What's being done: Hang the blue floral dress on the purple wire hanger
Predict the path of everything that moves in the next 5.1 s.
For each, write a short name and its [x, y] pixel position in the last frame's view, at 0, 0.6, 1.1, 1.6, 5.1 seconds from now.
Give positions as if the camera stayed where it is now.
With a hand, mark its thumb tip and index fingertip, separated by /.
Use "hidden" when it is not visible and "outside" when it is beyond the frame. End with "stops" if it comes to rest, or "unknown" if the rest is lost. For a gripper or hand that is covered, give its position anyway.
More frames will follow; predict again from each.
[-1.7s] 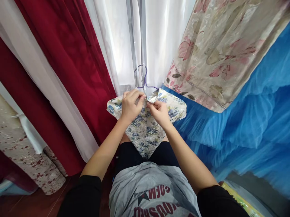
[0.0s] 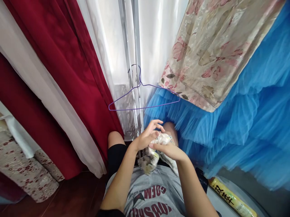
blue floral dress: [159, 151] [166, 156] [155, 143] [139, 125] hidden
left hand: [162, 133]/[166, 128] [148, 182]/[149, 174] [124, 140]/[123, 140] [106, 108]/[112, 106] unknown
right hand: [150, 144]/[148, 141] [170, 144]/[172, 145] [168, 132]/[166, 131] [156, 108]/[155, 105] [142, 191]/[137, 188]

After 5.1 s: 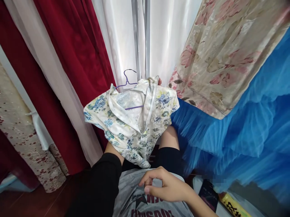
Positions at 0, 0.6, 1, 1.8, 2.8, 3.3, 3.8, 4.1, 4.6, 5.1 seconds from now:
blue floral dress: hidden hidden [138, 129] [140, 131] [139, 126] [140, 127] [141, 129] [140, 129] [140, 125] [149, 138]
right hand: [145, 192]/[140, 189] [149, 163]/[147, 166] [145, 145]/[149, 150] [147, 150]/[147, 156] [142, 108]/[141, 114] [141, 105]/[139, 110] [142, 108]/[141, 114] [142, 108]/[142, 114] [137, 124]/[140, 130] unknown

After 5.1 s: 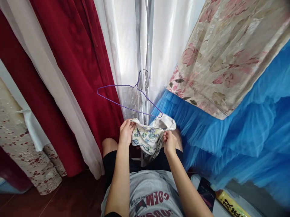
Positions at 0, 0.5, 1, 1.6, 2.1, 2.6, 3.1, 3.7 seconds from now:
blue floral dress: [150, 137] [154, 144] [182, 150] [171, 131] [150, 126] [147, 125] [143, 123] [144, 121]
left hand: [130, 120]/[131, 121] [158, 125]/[157, 116] [173, 150]/[169, 152] [167, 134]/[170, 129] [139, 122]/[138, 120] [120, 122]/[119, 123] [119, 91]/[123, 89] [126, 91]/[123, 96]

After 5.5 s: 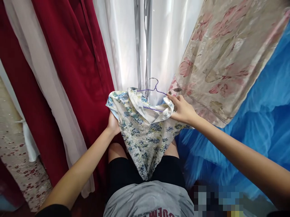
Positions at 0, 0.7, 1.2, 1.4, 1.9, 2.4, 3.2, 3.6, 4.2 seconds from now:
blue floral dress: [144, 130] [145, 138] [145, 136] [145, 136] [143, 136] [141, 135] [151, 130] [147, 132] [150, 134]
purple wire hanger: [152, 98] [146, 108] [150, 107] stops
left hand: [115, 105]/[127, 105] [133, 140]/[132, 138] [147, 159]/[147, 155] [143, 159]/[142, 153] [142, 158]/[141, 153] [139, 157]/[138, 154] [152, 150]/[151, 148] [152, 150]/[151, 153] [144, 128]/[145, 121]
right hand: [166, 112]/[167, 94] [173, 118]/[164, 114] [158, 143]/[158, 147] [160, 142]/[163, 148] [155, 141]/[157, 144] [153, 140]/[156, 147] [152, 147]/[155, 152] [154, 128]/[157, 136] [153, 110]/[153, 116]

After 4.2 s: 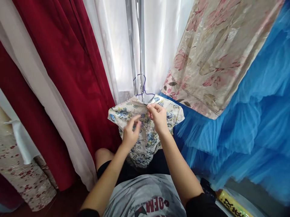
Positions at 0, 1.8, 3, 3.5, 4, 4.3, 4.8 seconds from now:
blue floral dress: [146, 128] [158, 136] [168, 170] [181, 161] [166, 154] [147, 146] [138, 134]
left hand: [141, 122]/[141, 116] [153, 129]/[154, 133] [154, 160]/[151, 160] [166, 178]/[153, 172] [135, 149]/[128, 152] [123, 134]/[119, 134] [112, 116]/[114, 117]
right hand: [148, 104]/[149, 110] [160, 145]/[164, 145] [185, 169]/[180, 160] [189, 138]/[185, 138] [186, 136]/[181, 132] [164, 127]/[165, 129] [155, 111]/[155, 112]

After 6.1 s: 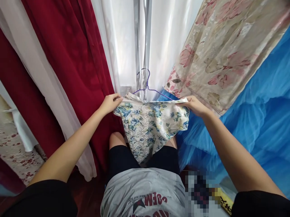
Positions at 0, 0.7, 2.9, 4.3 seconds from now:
blue floral dress: [150, 125] [147, 125] [135, 128] [137, 123]
purple wire hanger: [148, 95] [147, 94] [140, 99] [140, 99]
left hand: [124, 99]/[123, 101] [114, 107]/[115, 107] [120, 141]/[132, 137] [139, 142]/[139, 143]
right hand: [176, 105]/[177, 106] [184, 99]/[176, 107] [144, 141]/[146, 143] [139, 98]/[140, 104]

